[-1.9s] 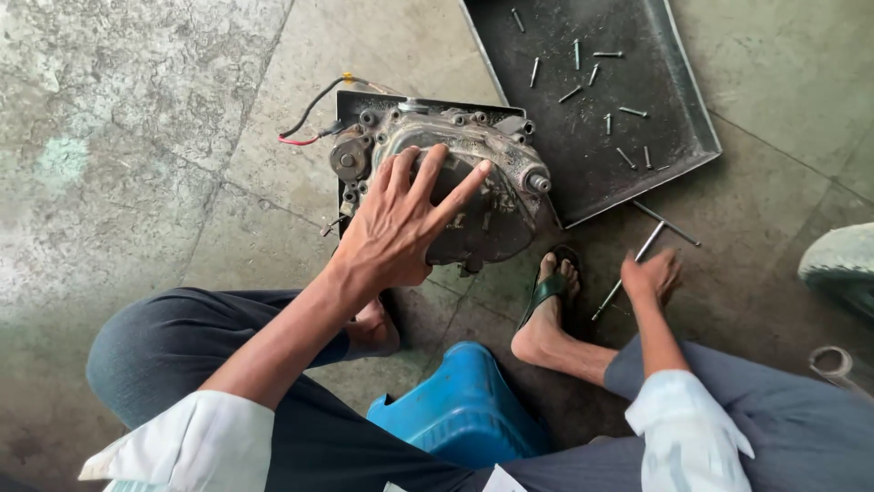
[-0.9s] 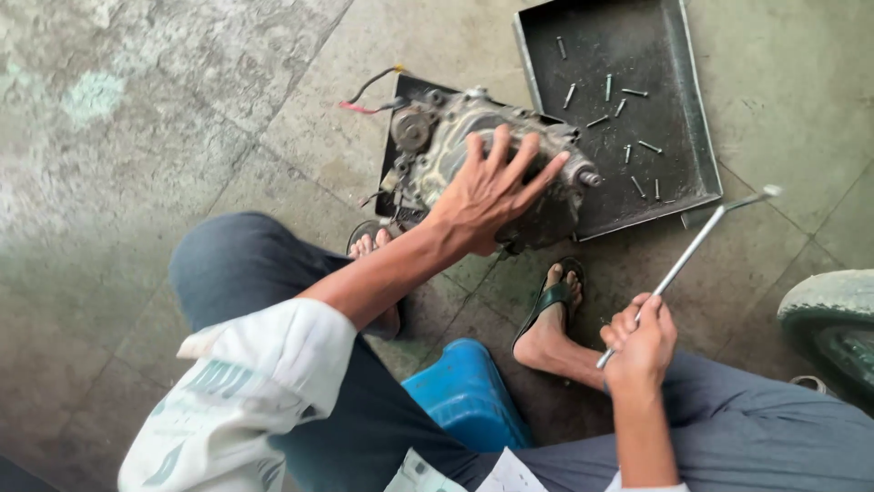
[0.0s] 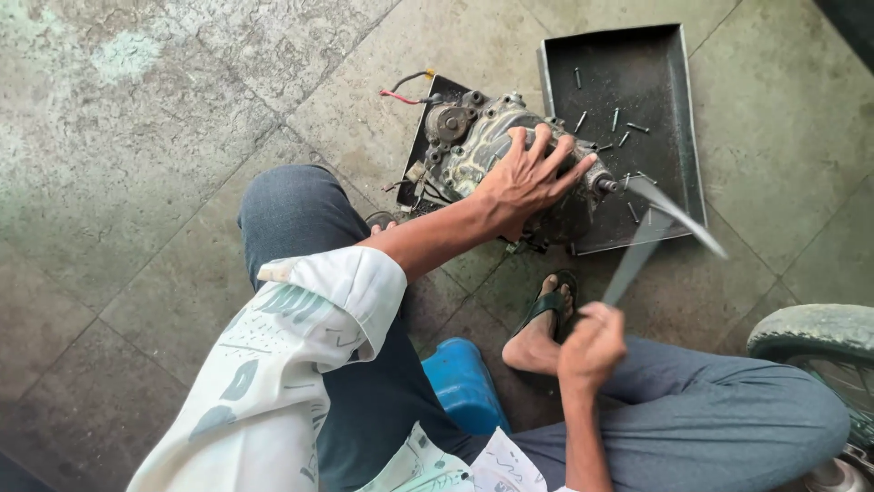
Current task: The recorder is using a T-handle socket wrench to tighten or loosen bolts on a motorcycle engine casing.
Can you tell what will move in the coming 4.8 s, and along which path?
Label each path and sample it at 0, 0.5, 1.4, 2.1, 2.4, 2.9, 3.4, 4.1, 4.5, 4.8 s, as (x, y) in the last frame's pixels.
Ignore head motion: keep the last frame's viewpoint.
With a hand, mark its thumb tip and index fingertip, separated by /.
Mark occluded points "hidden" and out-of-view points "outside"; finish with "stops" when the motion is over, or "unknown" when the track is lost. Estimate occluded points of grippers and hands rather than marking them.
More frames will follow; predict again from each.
metal T-handle socket wrench: (640, 249) (679, 266) (671, 264) (627, 243) (619, 246) (658, 263) (623, 254) (625, 260) (614, 250) (615, 249)
left hand: (502, 223)/(594, 153) (502, 228)/(592, 157) (501, 225)/(586, 153) (496, 225)/(585, 153) (494, 225)/(584, 152) (495, 229)/(581, 155) (497, 235)/(574, 166) stops
right hand: (607, 310)/(590, 312) (615, 313)/(592, 322) (610, 308)/(642, 292) (601, 304)/(635, 282) (598, 305)/(627, 281) (599, 302)/(629, 284) (594, 307)/(614, 285) (598, 305)/(620, 282) (590, 306)/(611, 282) (600, 311)/(626, 286)

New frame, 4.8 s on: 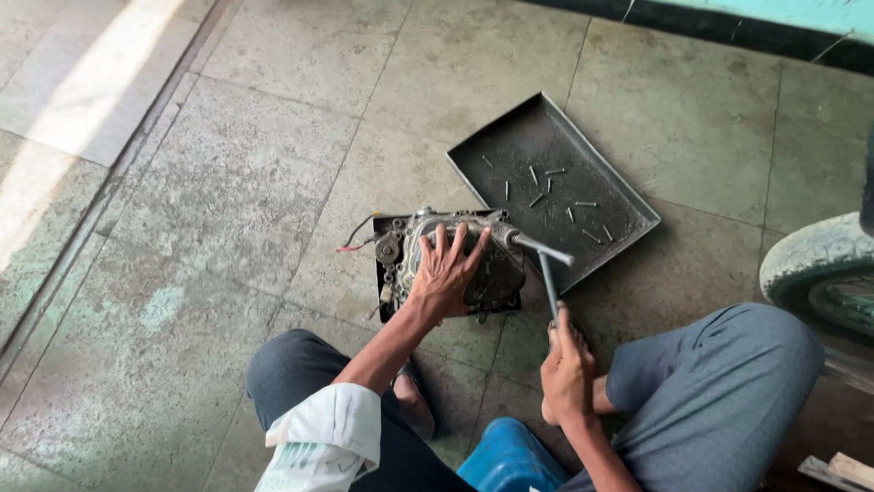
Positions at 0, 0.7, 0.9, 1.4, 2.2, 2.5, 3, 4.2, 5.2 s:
metal T-handle socket wrench: (549, 282) (547, 281) (571, 292) (550, 282) (582, 288) (562, 283) (555, 274) (566, 281) (542, 281)

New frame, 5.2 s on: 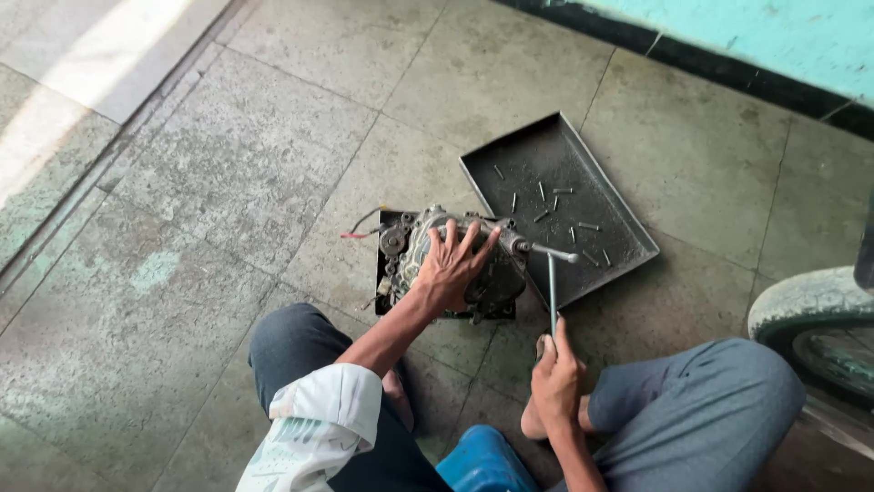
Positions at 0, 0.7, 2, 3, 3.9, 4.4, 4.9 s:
metal T-handle socket wrench: (553, 284) (567, 285) (561, 288) (624, 310) stops
TVS engine casing cover: (468, 265) (469, 262) (466, 269) (477, 256) (494, 268) (498, 266) (498, 263)
left hand: (456, 308)/(496, 229) (457, 308)/(498, 227) (450, 311)/(493, 229) (456, 306)/(498, 231) (460, 304)/(470, 230) (459, 300)/(475, 225) (461, 298)/(477, 223)
right hand: (554, 339)/(565, 316) (555, 340)/(567, 316) (559, 336)/(570, 315) (547, 277)/(575, 262) (514, 314)/(542, 237) (518, 305)/(545, 231) (516, 307)/(547, 233)

